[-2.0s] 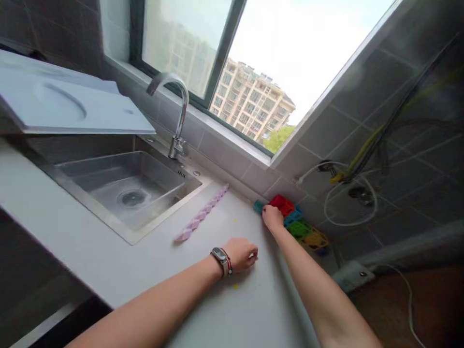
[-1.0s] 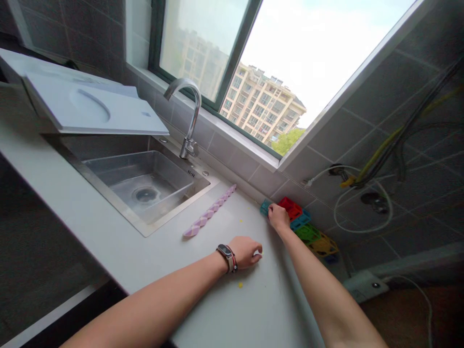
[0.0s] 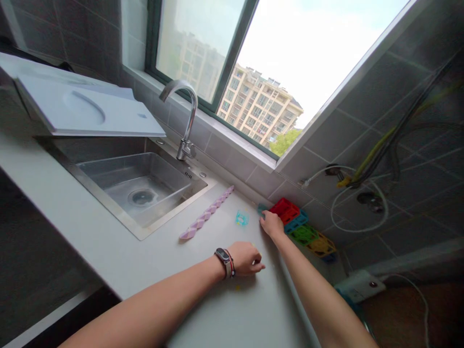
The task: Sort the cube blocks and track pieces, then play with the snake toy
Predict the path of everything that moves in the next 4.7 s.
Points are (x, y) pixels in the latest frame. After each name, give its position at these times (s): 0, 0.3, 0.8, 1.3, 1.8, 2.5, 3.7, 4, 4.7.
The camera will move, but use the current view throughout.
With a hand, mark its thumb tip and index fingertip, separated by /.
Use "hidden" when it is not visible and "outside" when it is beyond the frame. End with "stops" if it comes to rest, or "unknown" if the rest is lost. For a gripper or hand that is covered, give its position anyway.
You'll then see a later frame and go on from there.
translucent teal square connector: (262, 208) (262, 209) (261, 217) (288, 269) (293, 274) stops
dark blue cube block: (329, 257) (329, 257) (329, 257) (329, 257) (329, 257) (329, 257) (329, 257) (314, 256) (319, 259)
yellow cube block: (320, 246) (320, 246) (320, 246) (320, 246) (320, 245) (320, 244) (291, 237) stops
green cube block: (303, 234) (303, 234) (303, 234) (303, 234) (303, 233) (304, 232) (278, 220) stops
red, orange and blue cube stack: (288, 215) (288, 215) (288, 215) (288, 215) (288, 215) (288, 215) (265, 199) stops
left hand: (264, 267)/(255, 267) (262, 266)/(254, 266) (263, 265)/(255, 265) (263, 262)/(255, 265) stops
right hand: (263, 218)/(263, 215) (265, 217)/(263, 217) (264, 226)/(260, 223) (294, 283)/(286, 282) (292, 226)/(291, 221) (320, 236)/(321, 228) (303, 246)/(302, 238) (301, 256)/(304, 248) (317, 264)/(308, 249)

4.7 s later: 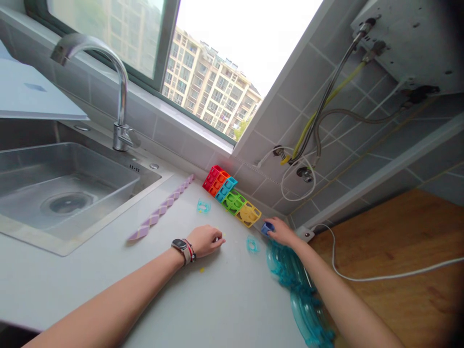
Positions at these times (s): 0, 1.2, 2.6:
dark blue cube block: (268, 228) (192, 226) (192, 226)
yellow cube block: (249, 215) (247, 215) (263, 220)
left hand: (224, 241)/(218, 246) (229, 259)/(218, 261) (229, 253)/(221, 257)
right hand: (270, 233)/(264, 222) (253, 212)/(254, 208) (269, 218)/(258, 204)

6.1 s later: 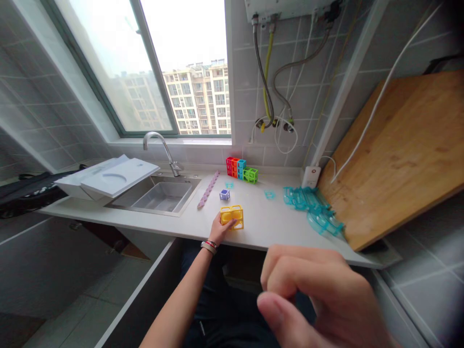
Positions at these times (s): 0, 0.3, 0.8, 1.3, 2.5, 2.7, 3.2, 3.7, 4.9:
yellow cube block: hidden hidden (244, 217) (245, 216) (272, 203) stops
yellow cube block: hidden hidden hidden hidden (234, 214) (232, 211) (230, 222) (223, 203) (225, 203)
yellow cube block: hidden hidden hidden hidden hidden hidden hidden (211, 232) (288, 219)
yellow cube block: (227, 216) (227, 217) (228, 217) (229, 217) (222, 212) (221, 208) (215, 218) (203, 222) (221, 245)
left hand: (235, 220)/(232, 213) (236, 219)/(233, 215) (237, 222)/(234, 217) (239, 226)/(235, 217) (233, 217)/(227, 213) (233, 213)/(225, 210) (227, 223)/(222, 218) (213, 221)/(211, 224) (229, 239)/(225, 236)
right hand: (265, 306)/(280, 322) (244, 218)/(248, 210) (245, 218)/(241, 219) (246, 216)/(244, 215) (274, 209)/(277, 198) (275, 207)/(279, 197) (231, 225)/(230, 216) (223, 209)/(225, 200) (285, 220)/(289, 212)

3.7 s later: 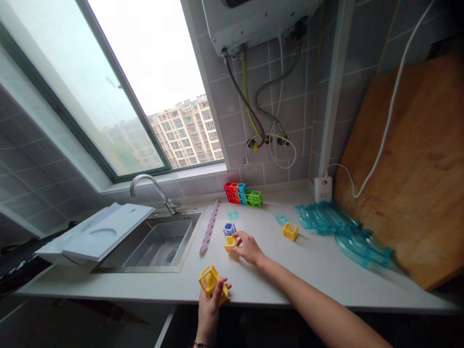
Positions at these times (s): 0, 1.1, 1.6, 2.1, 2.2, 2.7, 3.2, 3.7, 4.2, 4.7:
yellow cube block: (222, 294) (316, 252) stops
yellow cube block: (210, 280) (238, 321) (234, 208) (246, 207) stops
green cube block: (254, 198) (254, 198) (254, 198) (254, 198) (254, 198) (254, 198) (254, 198) (258, 200) (259, 206) (258, 207)
left hand: (222, 279)/(220, 278) (248, 312)/(241, 301) (245, 211)/(240, 206) (250, 205)/(248, 201) (250, 204)/(248, 200) (248, 201)/(254, 191) (252, 198)/(252, 191) (250, 197)/(253, 192) (250, 199)/(253, 192) (251, 202)/(254, 191)
right hand: (232, 251)/(231, 238) (314, 256)/(315, 243) (315, 259)/(316, 240) (316, 257)/(317, 241) (317, 257)/(317, 241) (322, 256)/(321, 242) (268, 203)/(266, 194) (264, 198)/(261, 194) (267, 204)/(261, 201) (261, 206)/(261, 209)

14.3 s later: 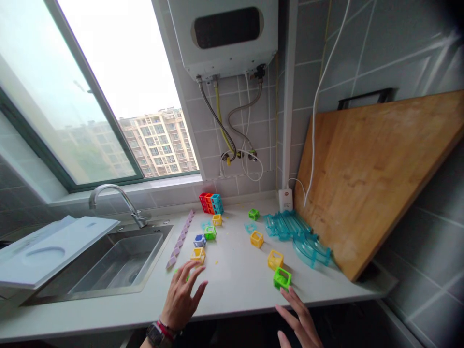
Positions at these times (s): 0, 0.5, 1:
green cube block: (183, 299) (180, 279) (180, 279)

